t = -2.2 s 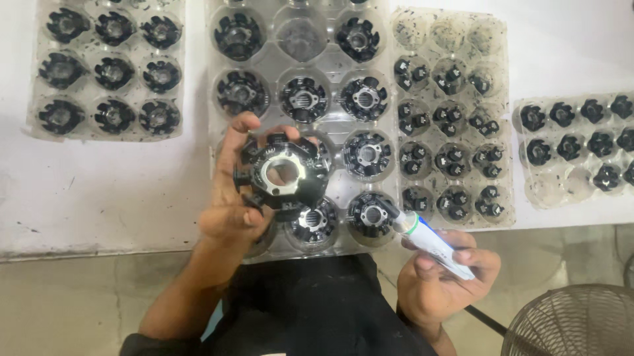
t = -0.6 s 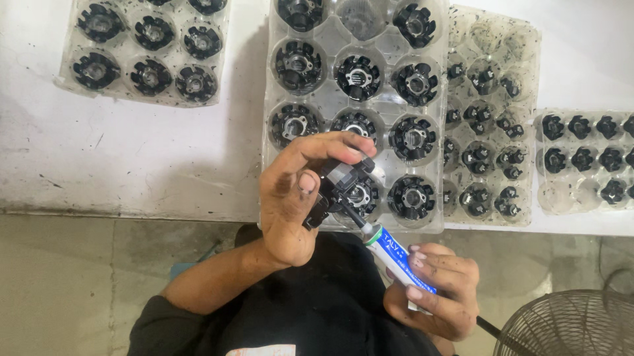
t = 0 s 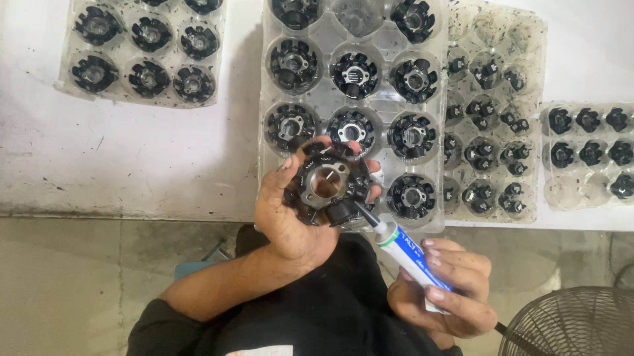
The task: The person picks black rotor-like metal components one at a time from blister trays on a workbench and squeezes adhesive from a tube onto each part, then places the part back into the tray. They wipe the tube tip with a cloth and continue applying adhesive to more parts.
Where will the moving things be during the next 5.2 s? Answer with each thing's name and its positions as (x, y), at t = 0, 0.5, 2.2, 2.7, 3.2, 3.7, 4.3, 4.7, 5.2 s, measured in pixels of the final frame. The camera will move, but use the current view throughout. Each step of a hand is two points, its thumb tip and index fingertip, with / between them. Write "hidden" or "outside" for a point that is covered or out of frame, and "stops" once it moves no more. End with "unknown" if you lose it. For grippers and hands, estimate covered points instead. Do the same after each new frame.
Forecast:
blue and white adhesive tube: (408, 257) (400, 251) (516, 218) (523, 208) (517, 204) (556, 197) (540, 216) (536, 218) (531, 218)
black rotor with metal hub: (326, 183) (329, 182) hidden hidden (377, 13) stops
black rotor with metal hub: (414, 79) (414, 79) (414, 79) (414, 79) (411, 78) (563, 146) (613, 176) (612, 173) (592, 170)
right hand: (387, 294)/(436, 282) (381, 285)/(426, 278) (515, 224)/(550, 235) (521, 216)/(553, 219) (523, 214)/(553, 213) (561, 210)/(583, 208) (547, 220)/(583, 235) (530, 221)/(567, 238) (528, 228)/(558, 239)

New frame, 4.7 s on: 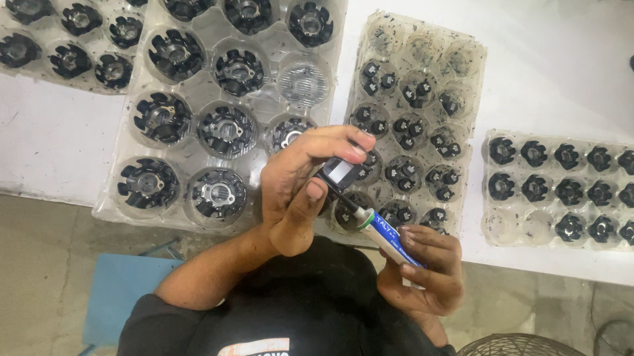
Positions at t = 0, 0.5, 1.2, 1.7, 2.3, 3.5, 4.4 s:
blue and white adhesive tube: (389, 239) (387, 239) (394, 236) (391, 235) (411, 231) (441, 237) (392, 256)
black rotor with metal hub: (333, 178) (337, 176) (329, 173) (329, 172) (302, 81) stops
black rotor with metal hub: (311, 23) (311, 23) (311, 23) (311, 23) (311, 23) (331, 156) (319, 205)
left hand: (314, 185)/(351, 157) (307, 173)/(347, 151) (292, 151)/(330, 135) (293, 147)/(332, 139) (283, 56)/(299, 56) (340, 185)/(320, 148) (306, 229)/(336, 178)
right hand: (388, 242)/(410, 264) (387, 251)/(405, 265) (394, 243)/(419, 262) (392, 244)/(415, 261) (412, 235)/(439, 255) (443, 249)/(467, 251) (397, 259)/(425, 282)

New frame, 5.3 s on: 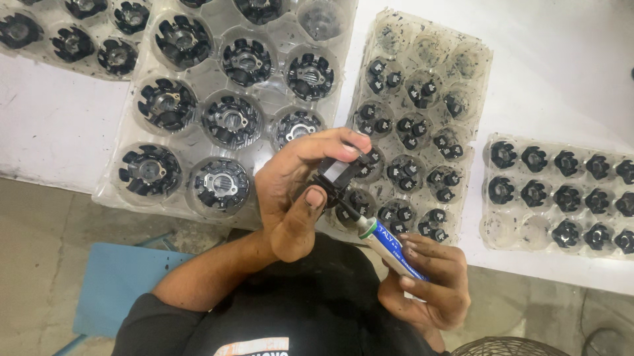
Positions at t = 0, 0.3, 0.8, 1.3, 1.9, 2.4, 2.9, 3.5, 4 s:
blue and white adhesive tube: (392, 250) (392, 248) (392, 237) (395, 242) (420, 233) (412, 227) (399, 225) (334, 220) (269, 206)
black rotor with metal hub: (332, 180) (328, 180) (326, 180) (329, 178) (306, 110) (322, 8) stops
black rotor with metal hub: hidden hidden hidden hidden hidden outside outside outside (109, 71)
left hand: (314, 191)/(344, 155) (292, 179)/(329, 151) (289, 156)/(326, 141) (292, 152)/(329, 143) (266, 80)/(305, 80) outside outside outside (107, 84)/(131, 45)
right hand: (383, 266)/(407, 276) (392, 250)/(416, 272) (391, 240)/(418, 265) (395, 245)/(419, 264) (419, 238)/(448, 254) (409, 234)/(435, 244) (396, 234)/(418, 244) (330, 229)/(349, 240) (260, 216)/(285, 224)

